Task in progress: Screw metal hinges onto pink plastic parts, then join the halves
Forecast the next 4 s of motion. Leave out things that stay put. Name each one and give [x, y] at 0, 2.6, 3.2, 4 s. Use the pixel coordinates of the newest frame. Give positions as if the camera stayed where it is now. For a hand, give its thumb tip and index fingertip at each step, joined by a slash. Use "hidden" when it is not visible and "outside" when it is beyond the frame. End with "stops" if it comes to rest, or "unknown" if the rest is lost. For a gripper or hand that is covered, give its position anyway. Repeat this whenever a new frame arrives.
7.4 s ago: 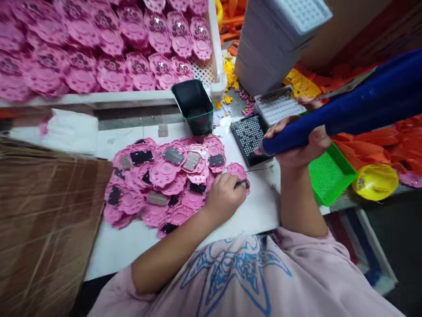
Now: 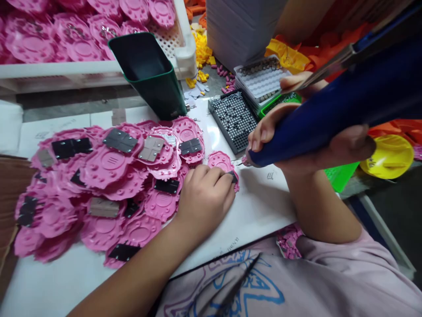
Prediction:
blue electric screwdriver: [340, 110] [312, 132] [312, 131] [329, 121]

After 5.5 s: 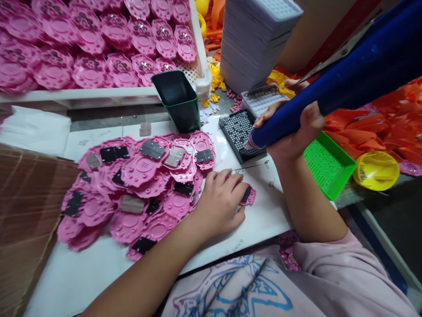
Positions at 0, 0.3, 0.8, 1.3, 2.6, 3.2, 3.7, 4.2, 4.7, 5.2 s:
blue electric screwdriver: [340, 88] [342, 85] [331, 120] [314, 148] hidden [304, 138] [334, 66] [330, 68] [342, 89] [291, 157]
pink plastic toy part: [241, 194] [242, 190] [239, 182] [238, 183] [240, 182] [240, 182] [241, 190] [244, 196] stops
dark metal hinge plate: [245, 194] [245, 190] [243, 180] [242, 181] [243, 180] [243, 180] [243, 188] [243, 187] [242, 187] [240, 186]
left hand: [242, 205]/[246, 188] [239, 200]/[244, 185] [247, 195]/[237, 179] [237, 187]/[237, 185] [244, 195]/[239, 182] [245, 196]/[238, 180] [237, 196]/[241, 176] [240, 194]/[239, 182] [243, 193]/[238, 182] [240, 187]/[238, 184]
right hand: [311, 102]/[296, 72] [311, 101]/[290, 84] [403, 104]/[337, 81] [373, 150]/[308, 120] unknown

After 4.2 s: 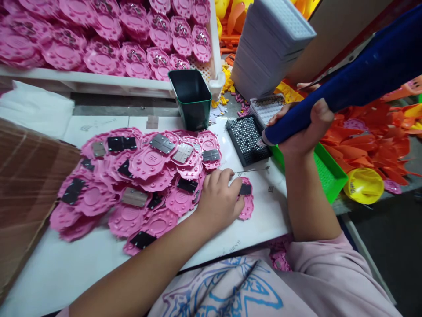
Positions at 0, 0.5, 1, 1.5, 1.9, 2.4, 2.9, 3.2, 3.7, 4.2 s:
blue electric screwdriver: [343, 90] [354, 110] [306, 165] [308, 163] [302, 159] [293, 168] [304, 162] [333, 121] [332, 112] [337, 111]
right hand: [319, 100]/[305, 98] [369, 105]/[333, 93] [361, 178]/[316, 136] [355, 174]/[305, 133] [344, 171]/[298, 136] [321, 186]/[271, 172] [350, 175]/[295, 149] [352, 116]/[325, 95] [328, 112]/[314, 97] [343, 108]/[317, 93]

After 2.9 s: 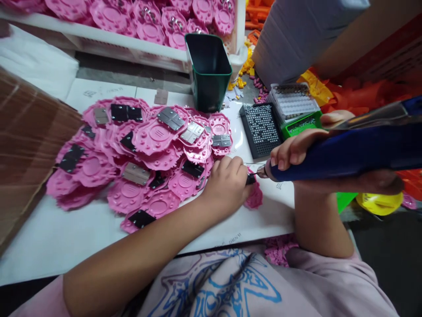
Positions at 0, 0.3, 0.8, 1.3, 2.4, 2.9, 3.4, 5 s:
blue electric screwdriver: [346, 152] [385, 108] [385, 98] [390, 97] [354, 142] [359, 148] [366, 154] [414, 115]
right hand: [415, 174]/[338, 136] [419, 102]/[384, 73] [380, 97]/[362, 78] [402, 93]/[368, 73] [393, 147]/[337, 120] [386, 165]/[323, 144] [390, 176]/[319, 137] [378, 142]/[351, 113]

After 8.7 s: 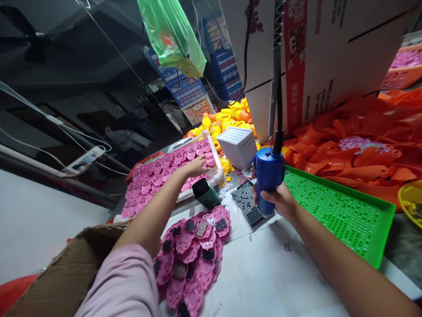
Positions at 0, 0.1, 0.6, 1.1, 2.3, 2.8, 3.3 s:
pink plastic toy part: [208, 161] [205, 163] [252, 256] [257, 280] [253, 283] stops
gray metal hinge plate: hidden hidden hidden hidden hidden [189, 205] [251, 278]
left hand: [212, 170]/[208, 166] [210, 173]/[205, 165] outside/[250, 294] outside [195, 206]/[191, 207] [194, 205]/[189, 205] [245, 281]/[250, 280]

